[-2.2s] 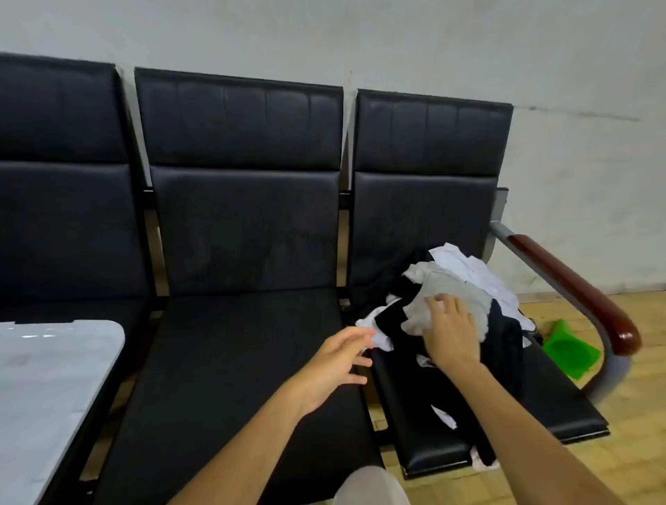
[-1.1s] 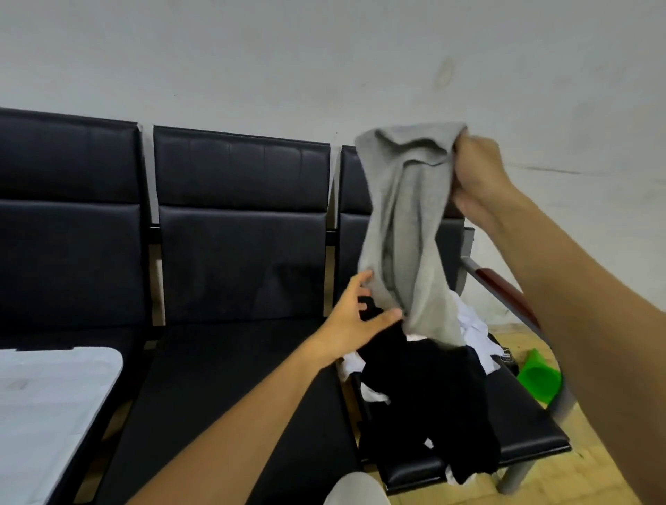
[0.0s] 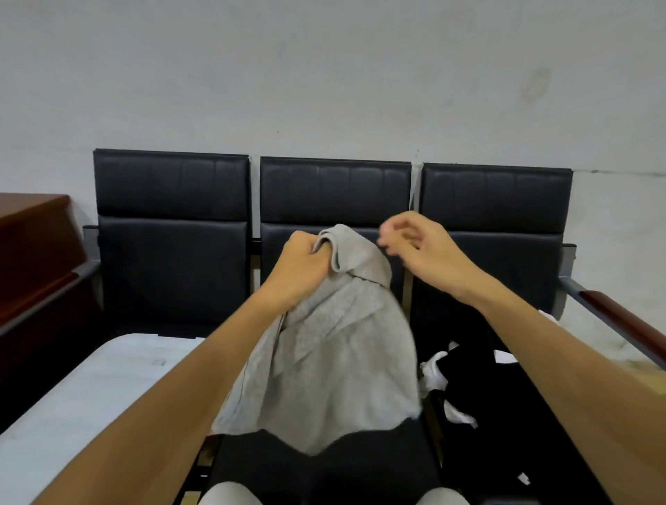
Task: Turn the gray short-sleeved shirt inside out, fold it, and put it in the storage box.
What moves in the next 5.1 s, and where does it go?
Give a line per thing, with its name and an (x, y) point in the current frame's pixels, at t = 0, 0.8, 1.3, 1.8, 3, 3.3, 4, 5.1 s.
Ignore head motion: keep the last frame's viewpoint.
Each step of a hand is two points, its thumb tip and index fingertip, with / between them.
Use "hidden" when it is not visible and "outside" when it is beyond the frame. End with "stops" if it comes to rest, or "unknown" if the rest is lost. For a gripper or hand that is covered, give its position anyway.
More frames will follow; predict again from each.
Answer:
gray sleeveless shirt: (331, 349) (332, 315) (340, 316) (338, 335) (351, 359) (327, 369) (338, 371) (314, 418)
left hand: (335, 239)/(315, 268) (220, 275)/(242, 267) (215, 254)/(237, 250) (308, 263)/(307, 250) (312, 299)/(312, 308) (283, 301)/(289, 316) (213, 330)/(228, 334) (302, 401)/(301, 395)
right hand: (379, 234)/(380, 234) (412, 237)/(404, 248) (433, 235)/(422, 255) (360, 235)/(348, 209) (352, 260)/(373, 281) (357, 292)/(391, 302) (404, 309)/(416, 310) (387, 396)/(401, 392)

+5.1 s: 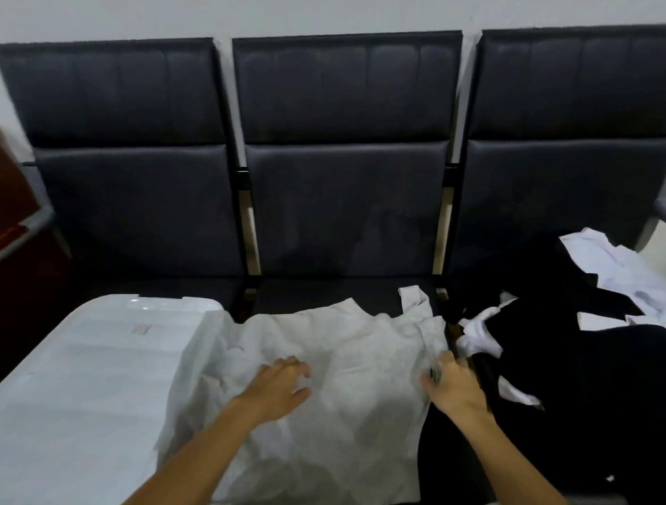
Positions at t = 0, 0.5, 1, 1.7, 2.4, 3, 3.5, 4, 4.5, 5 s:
gray sleeveless shirt: (328, 401) (361, 376) (400, 354) (322, 356) (330, 369) (370, 280) (345, 292) (344, 376) (339, 342) (351, 361)
left hand: (311, 383)/(311, 372) (421, 330)/(417, 316) (443, 270)/(448, 275) (318, 287)/(336, 307) (374, 291)/(371, 297) (251, 170)/(272, 156) (45, 119)/(83, 97) (245, 288)/(251, 286) (246, 305)/(261, 290) (284, 395)/(285, 387)
right hand: (422, 371)/(438, 363) (455, 349)/(456, 345) (490, 324)/(477, 328) (381, 385)/(385, 383) (418, 359)/(425, 368) (544, 183)/(531, 184) outside/(635, 43) (429, 262)/(428, 271) (421, 276)/(410, 276) (300, 437)/(304, 384)

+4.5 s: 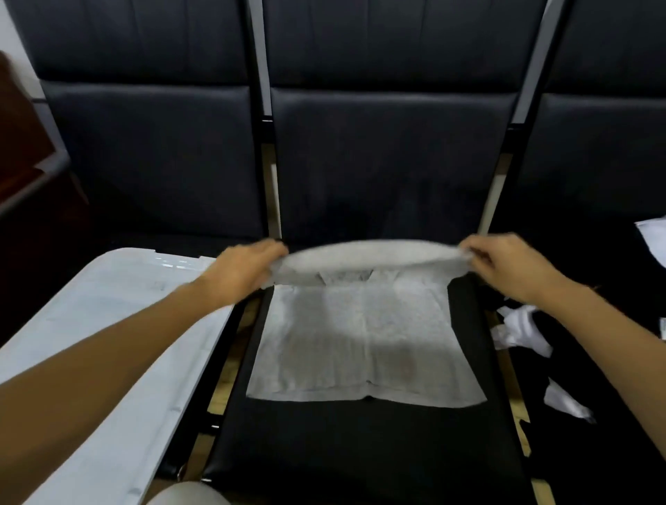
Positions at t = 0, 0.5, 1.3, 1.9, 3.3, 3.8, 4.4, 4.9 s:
gray sleeveless shirt: (366, 323) (377, 343) (388, 390) (382, 390) (365, 384) (288, 347) outside outside
left hand: (266, 272)/(284, 257) (303, 371)/(304, 362) (358, 371)/(367, 329) (377, 355)/(373, 322) (374, 337)/(365, 323) (230, 354)/(222, 346) outside outside
right hand: (469, 257)/(456, 256) (317, 417)/(324, 362) (441, 380)/(441, 400) (412, 373)/(409, 354) (411, 393)/(420, 388) (339, 372)/(362, 380) outside outside

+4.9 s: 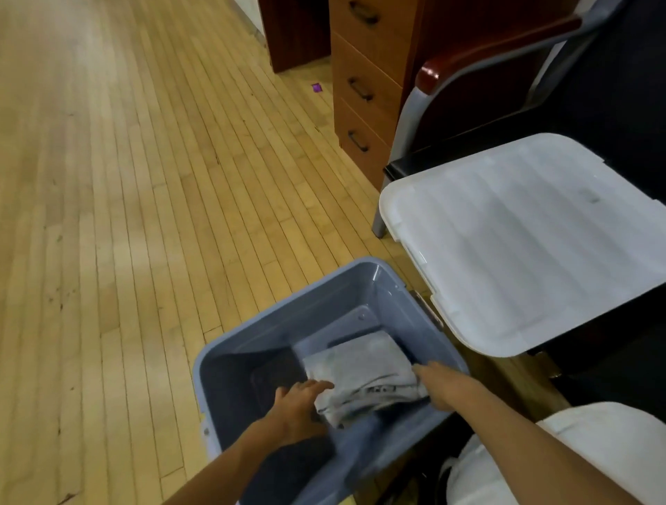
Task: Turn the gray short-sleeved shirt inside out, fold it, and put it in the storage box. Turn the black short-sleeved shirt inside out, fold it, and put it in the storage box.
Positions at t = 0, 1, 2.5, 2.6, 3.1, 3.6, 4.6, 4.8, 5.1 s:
left hand: (327, 424)/(331, 388) outside unknown
right hand: (430, 396)/(416, 378) outside unknown

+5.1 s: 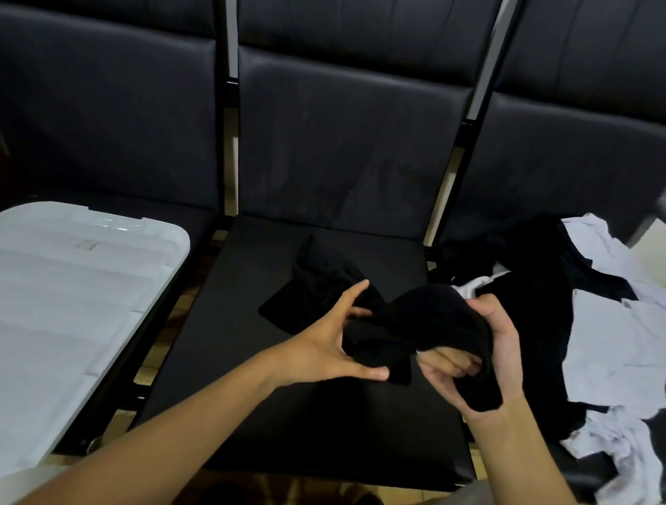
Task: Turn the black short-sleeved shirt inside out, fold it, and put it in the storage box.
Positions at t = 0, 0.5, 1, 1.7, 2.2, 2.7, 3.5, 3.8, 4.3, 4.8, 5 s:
black sleeveless shirt: (380, 318) (333, 321) (349, 321) (326, 318) (375, 336) (306, 365) (311, 355) (311, 382) (336, 388) (345, 262) (315, 306)
left hand: (383, 370)/(375, 286) (346, 273)/(358, 289) (374, 395)/(368, 372) (378, 329)/(373, 318) (332, 313)/(326, 297) (341, 293)/(352, 298) (315, 262)/(326, 262) (348, 304)/(338, 292) (195, 397)/(201, 381) (98, 133)/(119, 130) (154, 231)/(104, 265)
right hand: (443, 300)/(438, 309) (389, 301)/(420, 260) (462, 280)/(456, 278) (355, 343)/(339, 320) (512, 279)/(505, 259) (330, 348)/(343, 283) (359, 340)/(366, 327) (341, 315)/(336, 325) (477, 344)/(458, 347) (550, 199)/(538, 169) (481, 274)/(471, 262)

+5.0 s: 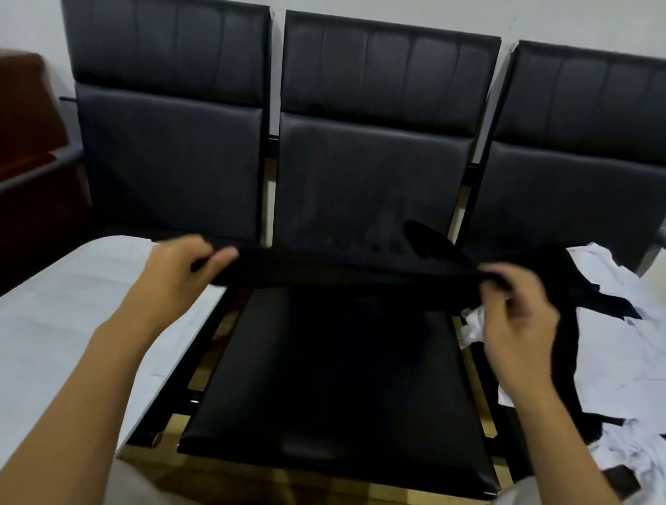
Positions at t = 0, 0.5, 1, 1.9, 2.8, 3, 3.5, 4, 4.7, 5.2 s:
black sleeveless shirt: (354, 307) (341, 365) (359, 358) (400, 365) (436, 365) (435, 368) (428, 343) (362, 351) (415, 339) (425, 227)
left hand: (235, 250)/(196, 276) (264, 350)/(262, 357) (406, 310)/(395, 304) (437, 326)/(441, 306) (535, 296)/(533, 299) (532, 288)/(526, 290) (479, 241)/(473, 245) (391, 300)/(432, 302) (350, 258)/(363, 263) (262, 10)/outside
right hand: (483, 281)/(474, 272) (414, 376)/(429, 374) (443, 350)/(444, 325) (492, 369)/(515, 380) (554, 411)/(561, 404) (528, 394)/(558, 414) (523, 334)/(526, 319) (418, 398)/(429, 385) (501, 321)/(495, 305) outside/(665, 66)

